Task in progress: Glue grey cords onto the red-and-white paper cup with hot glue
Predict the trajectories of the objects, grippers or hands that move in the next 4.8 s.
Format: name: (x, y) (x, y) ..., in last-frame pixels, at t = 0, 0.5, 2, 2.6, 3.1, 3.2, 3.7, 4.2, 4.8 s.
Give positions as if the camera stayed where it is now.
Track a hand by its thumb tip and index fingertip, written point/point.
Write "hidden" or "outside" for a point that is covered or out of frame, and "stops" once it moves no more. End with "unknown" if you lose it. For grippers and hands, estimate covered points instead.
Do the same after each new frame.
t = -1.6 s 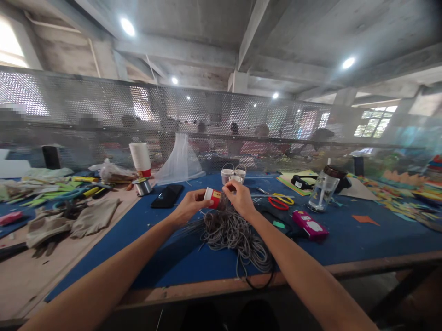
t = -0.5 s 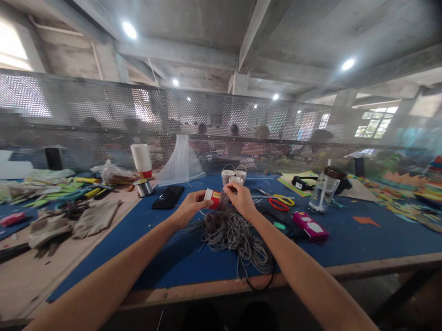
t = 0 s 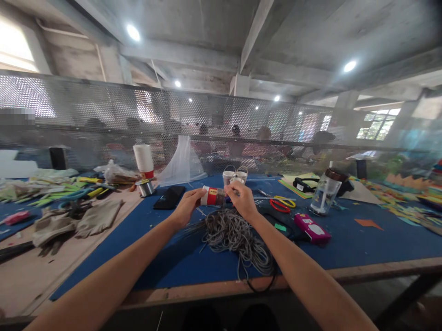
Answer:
blue hot glue gun: hidden hidden hidden (233, 199) (234, 200) (234, 200) (237, 193) (234, 176) (235, 173)
left hand: (209, 189)/(213, 194) (206, 188)/(211, 190) (206, 189)/(210, 189) (204, 188)/(208, 188) (204, 188)/(208, 188) (204, 188)/(208, 187) (204, 188)/(205, 188) stops
right hand: (227, 187)/(227, 195) (227, 185)/(225, 188) (224, 189)/(223, 185) (241, 199)/(246, 201) (238, 203)/(245, 208) (238, 202)/(244, 208) (238, 194)/(237, 198) (237, 185)/(237, 182) (233, 183)/(235, 175)

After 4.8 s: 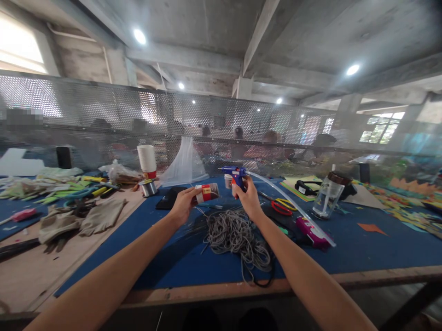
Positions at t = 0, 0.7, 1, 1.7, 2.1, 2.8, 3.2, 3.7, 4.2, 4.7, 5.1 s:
blue hot glue gun: (237, 175) (233, 182) (229, 186) (226, 189) (226, 189) (226, 189) stops
right hand: (236, 185)/(238, 177) (230, 189)/(229, 189) (225, 192)/(226, 188) (222, 194)/(224, 189) (222, 195)/(225, 190) (222, 195)/(225, 189) (222, 195)/(225, 188) (221, 195)/(225, 190) stops

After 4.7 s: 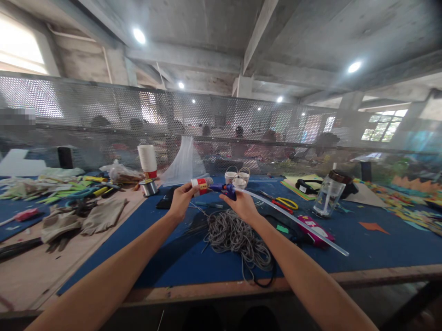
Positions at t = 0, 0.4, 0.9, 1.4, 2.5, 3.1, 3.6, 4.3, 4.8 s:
red-and-white paper cup wrapped with grey cord: (202, 186) (202, 185) (201, 184) (202, 185) (202, 188) (206, 190) (210, 192) (214, 197) (215, 199)
blue hot glue gun: (225, 190) (225, 191) (225, 191) (225, 191) (237, 184) (234, 201) (229, 198) hidden hidden
left hand: (201, 186)/(202, 183) (200, 185)/(202, 183) (200, 184)/(201, 182) (200, 185)/(202, 182) (201, 186)/(200, 185) (206, 188)/(206, 187) (208, 191)/(209, 189) (214, 196)/(215, 195) (216, 199)/(218, 197)
right hand: (221, 196)/(224, 189) (221, 197)/(225, 192) (221, 197)/(224, 192) (221, 197)/(225, 191) (236, 187)/(239, 197) (235, 200)/(240, 200) (222, 199)/(223, 195) (228, 190)/(226, 191) (227, 191)/(226, 192)

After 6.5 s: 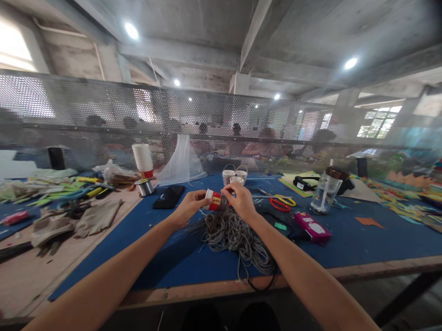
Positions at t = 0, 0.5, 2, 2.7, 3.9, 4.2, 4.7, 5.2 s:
left hand: (214, 200)/(216, 198) (214, 201)/(217, 198) (215, 201)/(217, 198) (214, 201)/(217, 198) (213, 198)/(215, 193) (208, 192)/(212, 191) stops
right hand: (223, 191)/(224, 192) (224, 191)/(224, 193) (224, 191)/(224, 194) (224, 192)/(224, 194) (224, 187)/(223, 191) (222, 190)/(222, 185) stops

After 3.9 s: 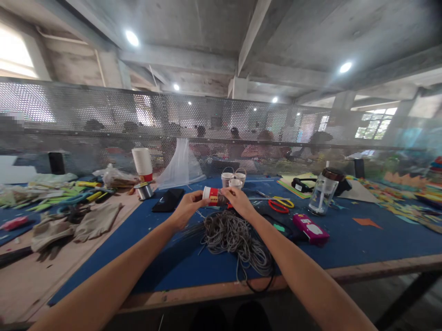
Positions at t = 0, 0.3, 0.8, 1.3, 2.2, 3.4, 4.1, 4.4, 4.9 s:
red-and-white paper cup wrapped with grey cord: (213, 196) (212, 196) (211, 195) (210, 194) (211, 193) (204, 192) (207, 198) (204, 197) (203, 194)
blue hot glue gun: hidden hidden hidden hidden hidden (233, 195) (233, 182) stops
left hand: (212, 200)/(214, 196) (207, 194)/(211, 193) (208, 195)/(211, 191) (207, 195)/(211, 191) (209, 198)/(211, 192) (201, 192)/(201, 189) (204, 197)/(205, 195) (202, 195)/(201, 193) (201, 195)/(200, 191)
right hand: (222, 190)/(222, 194) (221, 192)/(221, 187) (220, 197)/(220, 185) (221, 197)/(219, 185) (222, 198)/(220, 184) (234, 198)/(237, 206) (233, 188)/(236, 186) (231, 188)/(235, 183) (227, 190)/(228, 186)

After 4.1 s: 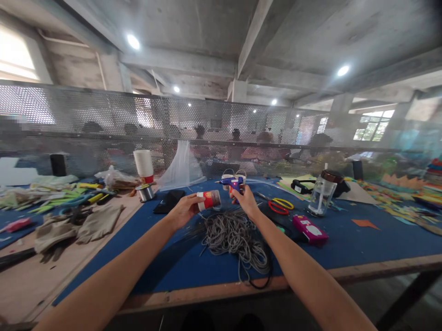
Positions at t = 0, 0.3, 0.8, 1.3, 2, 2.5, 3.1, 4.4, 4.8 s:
red-and-white paper cup wrapped with grey cord: (209, 200) (205, 198) (204, 196) (203, 194) (202, 193) (198, 191) stops
blue hot glue gun: (233, 184) (232, 183) (231, 185) (230, 186) (224, 190) (222, 193) stops
left hand: (206, 199)/(207, 196) (203, 197)/(203, 195) (202, 196)/(201, 193) (201, 195)/(200, 192) (200, 193)/(200, 190) (194, 191)/(194, 189) (200, 193)/(197, 188) stops
right hand: (233, 190)/(237, 188) (232, 190)/(235, 185) (228, 191)/(228, 187) (227, 193)/(225, 190) (220, 195)/(223, 193) (218, 200)/(222, 193) stops

